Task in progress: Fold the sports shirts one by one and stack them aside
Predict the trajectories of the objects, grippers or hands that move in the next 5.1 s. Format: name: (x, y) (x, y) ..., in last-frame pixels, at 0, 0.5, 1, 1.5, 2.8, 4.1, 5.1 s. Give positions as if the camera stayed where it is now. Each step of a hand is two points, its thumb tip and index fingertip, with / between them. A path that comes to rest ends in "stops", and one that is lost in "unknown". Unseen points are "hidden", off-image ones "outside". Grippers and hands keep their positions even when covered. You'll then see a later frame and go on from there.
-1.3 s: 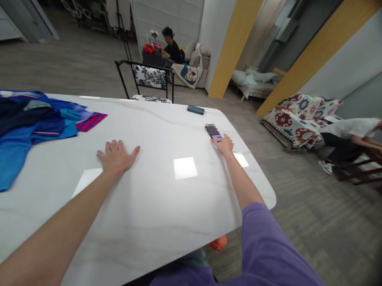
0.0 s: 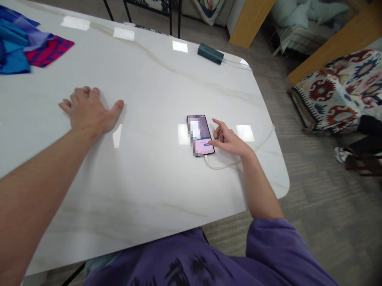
right hand: (210, 143)/(211, 121) (209, 142)/(212, 120) (210, 134)/(209, 122) (209, 130)/(204, 122) (208, 133)/(207, 120) (213, 129)/(210, 119) (190, 149)/(205, 124)

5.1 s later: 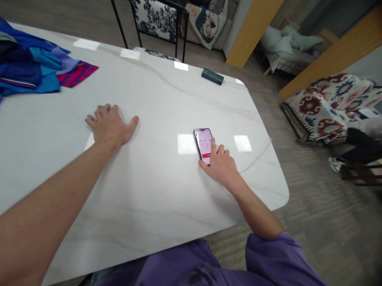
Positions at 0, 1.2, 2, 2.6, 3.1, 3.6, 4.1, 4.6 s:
smartphone with white charging cable: (205, 146) (233, 110) stops
navy T-shirt with gray shoulders: (8, 52) (8, 52) outside outside (151, 162) (160, 160) (160, 160) (161, 167)
left hand: (137, 118)/(118, 107) outside outside (17, 186)/(29, 173) (189, 264)/(195, 220) (115, 226)/(111, 192) (104, 242)/(94, 211) (54, 263)/(37, 259)
right hand: (197, 159)/(211, 137) (133, 115)/(140, 112) outside unknown

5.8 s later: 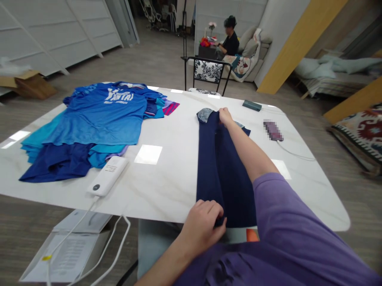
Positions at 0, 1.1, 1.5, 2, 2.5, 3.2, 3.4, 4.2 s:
navy T-shirt with gray shoulders: (222, 167) (224, 163) (224, 167) (224, 164) (215, 167) (216, 163) (216, 163) (220, 178)
left hand: (222, 219)/(220, 221) (250, 214)/(250, 203) (268, 222)/(260, 211) (253, 214)/(256, 209) (221, 213)/(222, 211) (227, 212)/(230, 189) (227, 211)/(230, 190) (195, 228)/(204, 224)
right hand: (221, 111)/(222, 113) (240, 123)/(246, 122) (243, 128)/(243, 126) (235, 117)/(234, 112) (212, 115)/(211, 113) (211, 124)/(210, 118) (207, 126)/(207, 120) (237, 235)/(228, 222)

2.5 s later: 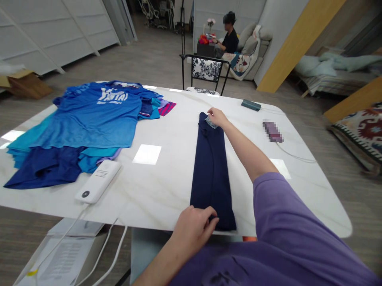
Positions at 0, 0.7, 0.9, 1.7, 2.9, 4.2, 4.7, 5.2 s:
navy T-shirt with gray shoulders: (211, 171) (212, 166) (212, 166) (215, 182) (215, 165) (298, 189) (304, 196) (304, 188)
left hand: (217, 220)/(217, 218) (224, 218)/(226, 194) (224, 218)/(227, 195) (190, 236)/(199, 231) (221, 184)/(221, 166) (329, 236)/(324, 233) (279, 231)/(277, 216) (127, 154)/(123, 149)
right hand: (209, 115)/(208, 113) (208, 125)/(208, 118) (204, 127)/(204, 120) (234, 243)/(224, 230) (219, 154)/(217, 144) (310, 178)/(312, 173) (294, 185)/(295, 173) unknown

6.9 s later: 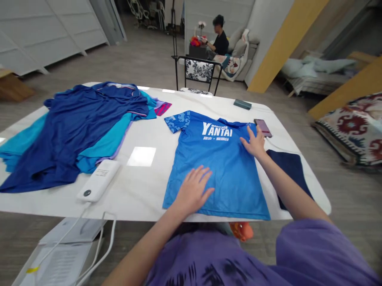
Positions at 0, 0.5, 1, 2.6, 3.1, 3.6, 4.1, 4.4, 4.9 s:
blue Yantai Marathon T-shirt: (216, 164) (212, 170) (212, 170) (212, 170) (203, 164) (214, 167) (221, 168) (221, 170) (217, 171)
left hand: (213, 190)/(213, 174) (184, 190)/(183, 176) (183, 131)/(174, 124) (160, 209)/(153, 208) (164, 216)/(161, 220) (198, 215)/(198, 216) (224, 209)/(227, 196) (221, 209)/(222, 187) (215, 205)/(215, 181)
right hand: (242, 139)/(249, 128) (234, 183)/(235, 164) (221, 129)/(224, 123) (179, 148)/(180, 143) (153, 123)/(160, 120) (194, 96)/(197, 102) (227, 130)/(231, 121) (233, 127)/(231, 120) (196, 122)/(200, 115)

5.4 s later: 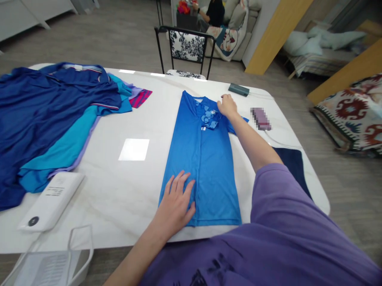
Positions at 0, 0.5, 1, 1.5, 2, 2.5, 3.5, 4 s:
blue Yantai Marathon T-shirt: (202, 159) (199, 159) (197, 161) (187, 164) (192, 163) stops
left hand: (194, 201)/(197, 183) (251, 226)/(244, 215) (225, 226)/(233, 223) (186, 230)/(189, 218) (191, 212)/(197, 191) (186, 212)/(196, 189) (196, 214)/(199, 191) (170, 252)/(176, 227)
right hand: (215, 100)/(221, 97) (241, 120)/(244, 117) (232, 96)/(234, 88) (181, 95)/(186, 91) (200, 107)/(199, 101) (207, 96)/(209, 97) (184, 123)/(188, 111) (209, 254)/(204, 221)

